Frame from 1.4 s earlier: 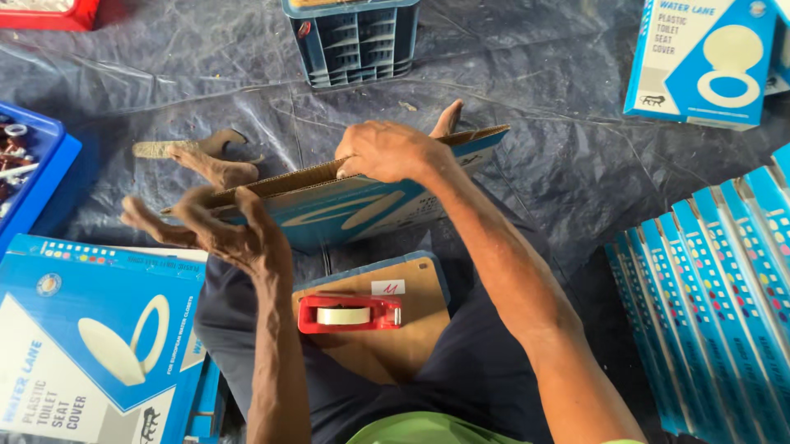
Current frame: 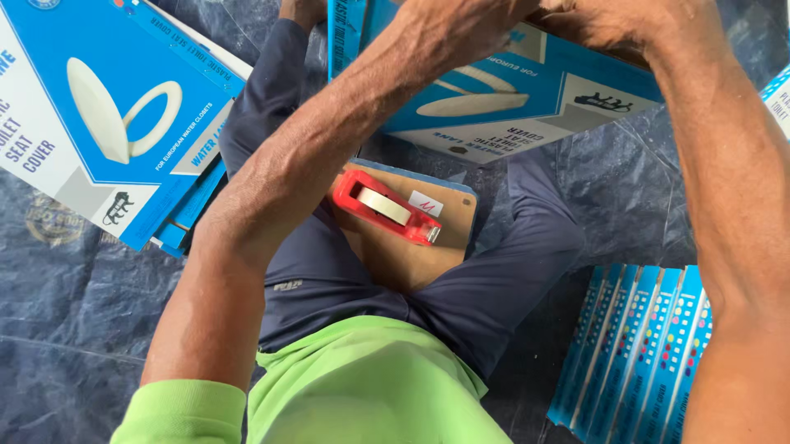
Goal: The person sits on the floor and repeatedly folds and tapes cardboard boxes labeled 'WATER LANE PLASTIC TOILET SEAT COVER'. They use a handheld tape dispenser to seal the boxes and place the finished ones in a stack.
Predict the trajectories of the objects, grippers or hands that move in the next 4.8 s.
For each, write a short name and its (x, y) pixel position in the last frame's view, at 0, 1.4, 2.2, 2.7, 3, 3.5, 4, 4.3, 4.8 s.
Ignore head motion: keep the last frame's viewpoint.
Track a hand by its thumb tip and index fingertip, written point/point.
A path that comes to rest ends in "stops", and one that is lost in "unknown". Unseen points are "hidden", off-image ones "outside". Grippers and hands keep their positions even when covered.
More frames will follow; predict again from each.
blue and white cardboard toilet seat box: (494, 80) (447, 110) (466, 107) (465, 100) (465, 101) (468, 111) (482, 108) (465, 114) (479, 120)
left hand: (497, 18)/(508, 2) (372, 104)/(352, 61) (375, 112)/(333, 95) (371, 100)/(331, 81) (372, 100)/(333, 87) (364, 97)/(325, 85) (355, 110)/(325, 104) (340, 92)/(328, 86) (350, 101)/(303, 32)
right hand: (576, 41)/(577, 49) (570, 168)/(589, 141) (683, 154)/(613, 130) (653, 191)/(596, 148) (624, 182)/(596, 143) (610, 156)/(622, 178) (555, 155)/(609, 122) (588, 166)/(593, 139) (607, 148)/(596, 133)

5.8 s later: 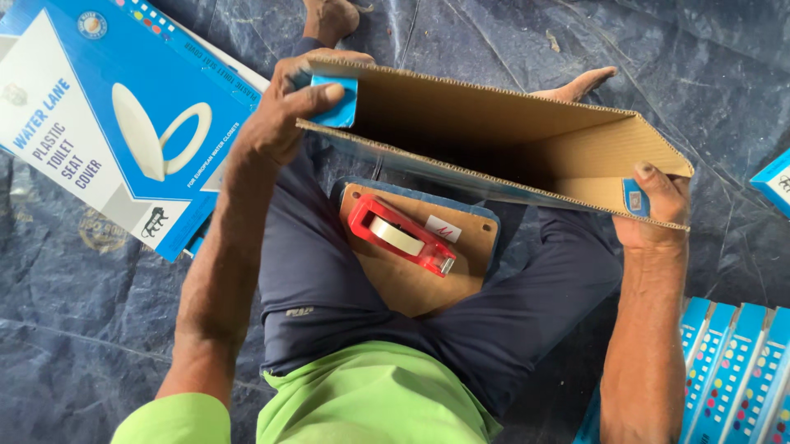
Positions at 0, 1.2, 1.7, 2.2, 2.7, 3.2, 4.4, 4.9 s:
blue and white cardboard toilet seat box: (481, 142) (482, 128) (497, 123) (500, 134) (488, 140) (488, 135) (461, 112) (440, 119)
left hand: (334, 98)/(354, 75) (325, 103)/(340, 87) (361, 126)/(347, 118) (357, 90)/(352, 85) (347, 98)/(355, 74) (342, 88)/(357, 74) (463, 130)/(499, 84) (488, 128)/(519, 96)
right hand: (641, 168)/(641, 139) (647, 187)/(631, 179) (645, 217)/(638, 196) (649, 187)/(653, 198) (622, 168)/(647, 142) (631, 167)/(632, 147) (615, 127)/(623, 128) (526, 138)/(544, 92)

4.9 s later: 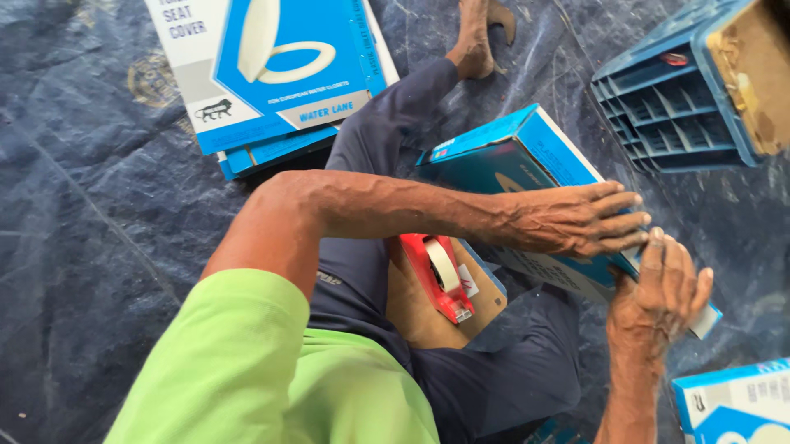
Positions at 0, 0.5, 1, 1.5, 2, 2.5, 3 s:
blue and white cardboard toilet seat box: (555, 203) (615, 219) (622, 223) (635, 231) (632, 219) (615, 218) (606, 223)
left hand: (599, 236)/(645, 228) (561, 167)/(623, 159) (625, 237)/(708, 224) (630, 232)/(697, 224) (636, 232)/(714, 225) (626, 232)/(695, 224) (636, 253)/(683, 235)
right hand: (619, 261)/(658, 236) (622, 255)/(674, 220) (650, 248)/(689, 226) (657, 289)/(727, 243) outside (736, 295)/(788, 256) (637, 261)/(683, 248)

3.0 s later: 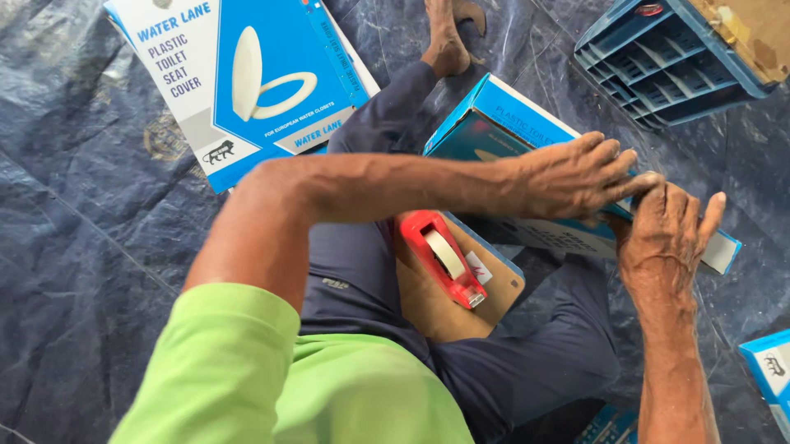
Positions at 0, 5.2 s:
blue and white cardboard toilet seat box: (568, 179) (622, 153)
left hand: (599, 200)/(640, 172) (595, 136)/(631, 121)
right hand: (610, 211)/(648, 187) (687, 296)/(621, 254)

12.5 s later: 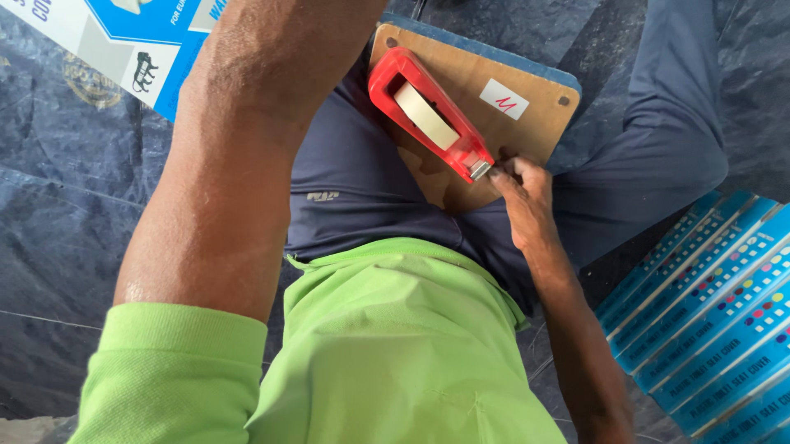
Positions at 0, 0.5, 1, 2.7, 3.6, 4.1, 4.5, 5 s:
strip of clear tape: hidden (583, 156) (708, 176) outside hidden hidden hidden hidden
right hand: (493, 172)/(496, 161) (644, 176)/(601, 164) outside/(704, 162) outside outside outside outside outside

